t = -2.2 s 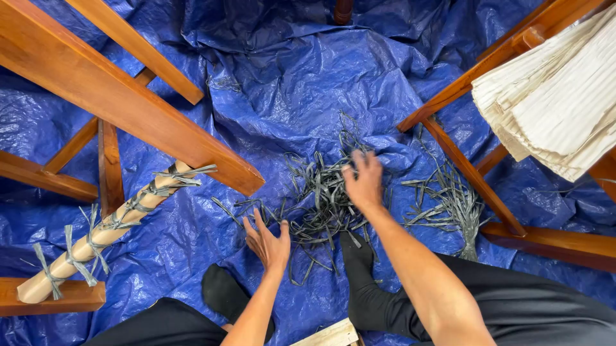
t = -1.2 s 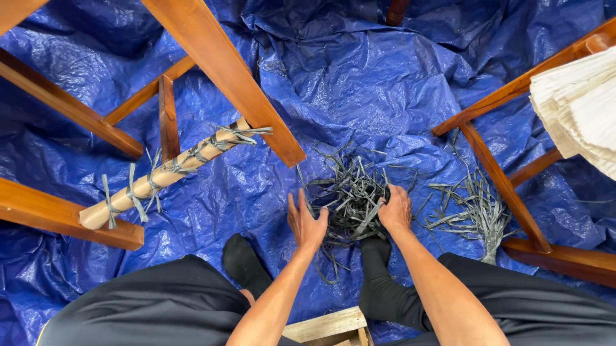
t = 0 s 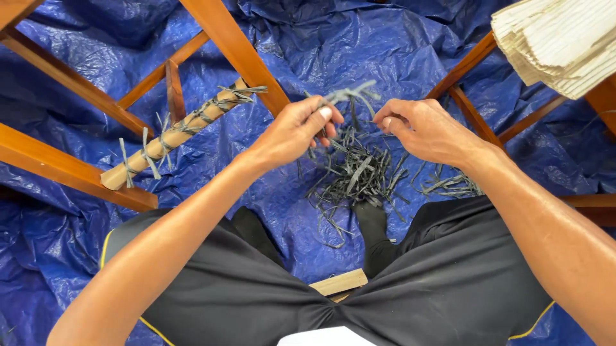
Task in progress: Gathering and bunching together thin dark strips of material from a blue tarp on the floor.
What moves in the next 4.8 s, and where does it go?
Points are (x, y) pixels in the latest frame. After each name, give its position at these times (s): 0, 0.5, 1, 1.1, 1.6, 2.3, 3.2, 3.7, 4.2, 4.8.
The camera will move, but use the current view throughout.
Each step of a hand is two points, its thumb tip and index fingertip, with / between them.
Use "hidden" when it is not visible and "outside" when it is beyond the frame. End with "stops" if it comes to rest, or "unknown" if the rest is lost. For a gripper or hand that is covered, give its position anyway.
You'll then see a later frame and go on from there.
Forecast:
bunch of gray strips: (345, 98) (334, 82) (345, 135) (336, 126) (331, 108) (417, 53) (399, 47) (419, 35) (448, 43) (308, 79)
left hand: (328, 110)/(337, 123) (324, 108)/(326, 128) (329, 157)/(317, 161) (324, 140)/(314, 149) (331, 166)/(321, 163) (306, 157)/(311, 148) (313, 180)/(319, 175) (303, 187)/(312, 180) (280, 152)/(284, 150) (318, 89)/(313, 76)
right hand: (385, 120)/(379, 119) (353, 92)/(339, 77) (377, 61)/(375, 64) (365, 78)/(366, 97) (337, 81)/(333, 77) (404, 31)/(389, 49) (411, 23)/(382, 38) (433, 7)/(411, 25) outside/(473, 19) (337, 70)/(342, 94)

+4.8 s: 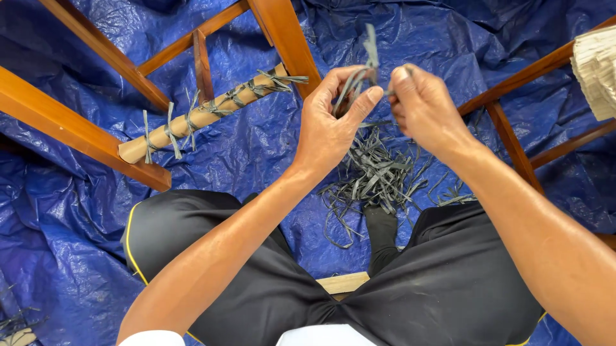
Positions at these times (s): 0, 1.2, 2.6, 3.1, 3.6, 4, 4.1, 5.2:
bunch of gray strips: (364, 77) (374, 93) (369, 81) (382, 84) (386, 78) (384, 89) (383, 94) (516, 90)
left hand: (377, 91)/(372, 75) (367, 102)/(366, 98) (328, 72)/(345, 74) (368, 110)/(377, 113) (362, 110)/(377, 136) (362, 112)/(377, 140) (365, 115)/(377, 144) (365, 162)/(361, 163)
right hand: (395, 72)/(394, 98) (376, 89)/(375, 112) (408, 58)/(397, 85) (410, 52)/(368, 80) (389, 74)/(377, 87) (378, 89)/(360, 103) (374, 91)/(354, 101) (583, 26)/(545, 66)

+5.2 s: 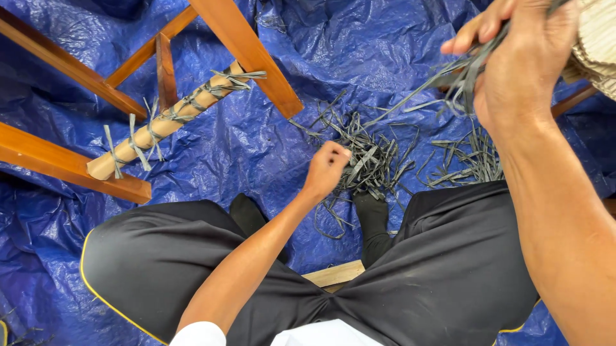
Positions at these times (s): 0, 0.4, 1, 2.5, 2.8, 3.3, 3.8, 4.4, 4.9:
tangled pile of dark strips: (365, 161) (365, 161) (365, 161) (340, 120) (333, 140) stops
bunch of gray strips: (481, 62) (414, 89) (376, 95) (496, 55) (473, 55) (370, 92) (412, 55) (365, 81) (359, 76)
left hand: (348, 153)/(345, 154) (307, 105)/(312, 113) (324, 94)/(327, 112) (338, 120)/(337, 122) (335, 95)/(342, 109) (336, 111)/(340, 130) (276, 65)/(292, 82) (334, 66)/(337, 70) (332, 75)/(333, 78)
right hand: outside/(508, 33) (384, 62)/(399, 83) (350, 100)/(358, 108) (475, 40)/(471, 65) (460, 33)/(448, 66) (355, 107)/(351, 93) (391, 48)/(388, 71) (343, 91)/(343, 107) (353, 68)/(345, 97)

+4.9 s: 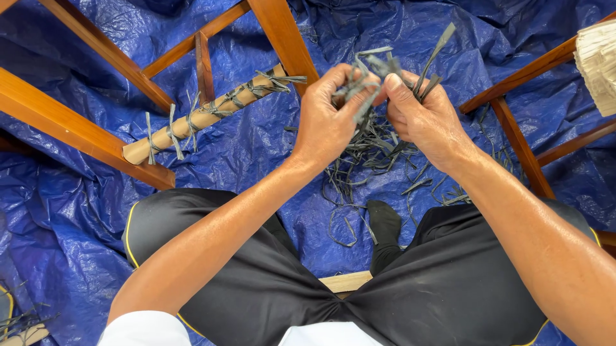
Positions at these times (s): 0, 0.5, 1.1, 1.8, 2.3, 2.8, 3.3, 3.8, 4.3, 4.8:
bunch of gray strips: (397, 86) (396, 88) (438, 68) (406, 84) (428, 73) (422, 78) (421, 75) (384, 88) (403, 78) (459, 104)
left hand: (372, 83)/(370, 86) (378, 114)/(378, 95) (356, 75)/(369, 88) (374, 117)/(376, 124) (352, 70)/(374, 55) (353, 66)/(373, 31) (367, 79)/(396, 49) (350, 73)/(365, 34) (367, 76)/(365, 52) (425, 139)/(426, 149)
right hand: (393, 78)/(380, 105) (381, 84)/(381, 97) (426, 52)/(426, 75) (372, 92)/(387, 94) (415, 58)/(412, 81) (395, 69)/(394, 91) (408, 57)/(402, 75) (364, 95)/(368, 77) (382, 78)/(394, 80) (481, 22)/(487, 37)

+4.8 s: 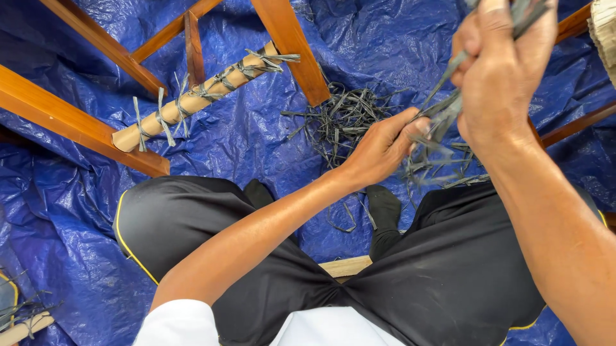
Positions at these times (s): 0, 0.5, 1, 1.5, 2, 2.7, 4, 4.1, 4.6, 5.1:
bunch of gray strips: (460, 86) (499, 87) (416, 88) (371, 84) (358, 82) (321, 71) (373, 87) (380, 91) (376, 82) (368, 90)
left hand: (425, 125)/(425, 135) (336, 146)/(336, 133) (402, 82)/(391, 41) (398, 118)/(391, 117) (367, 81)/(370, 119) (329, 62)/(355, 82) (384, 110)/(391, 126) (386, 114)/(398, 123) (368, 95)/(396, 93) (378, 102)/(384, 119)
right hand: outside/(491, 12) outside/(559, 18) (413, 70)/(408, 65) (367, 64)/(362, 78) (373, 74)/(361, 54) (338, 109)/(336, 108) (386, 51)/(362, 73) (390, 49)/(369, 70) (400, 39)/(387, 58) (381, 53)/(387, 88)

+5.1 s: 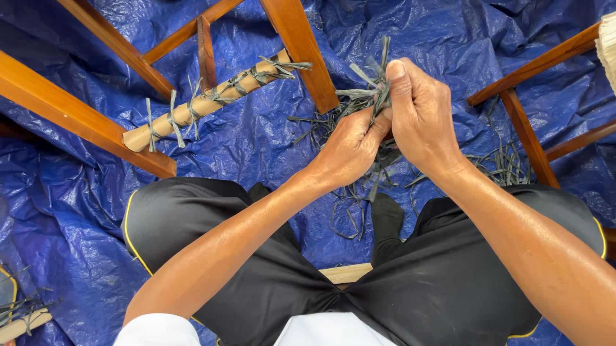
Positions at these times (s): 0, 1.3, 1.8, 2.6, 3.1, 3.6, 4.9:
tangled pile of dark strips: (346, 127) (346, 127) (346, 127) (346, 127) (409, 67) (381, 96) (341, 120)
bunch of gray strips: (379, 99) (416, 66) (407, 69) (583, 76) (615, 84) (607, 89) (402, 61)
left hand: (389, 111)/(393, 128) (405, 111)/(387, 82) (417, 83)/(421, 89) (345, 204)/(352, 182) (411, 155)/(420, 136) (365, 137)/(369, 133) (391, 114)/(377, 117)
right hand: (395, 64)/(398, 98) (413, 53)/(400, 65) (447, 42)/(425, 39) (582, 46)/(549, 95) (595, 91)/(576, 117) (587, 104)/(577, 114) (377, 74)/(378, 79)

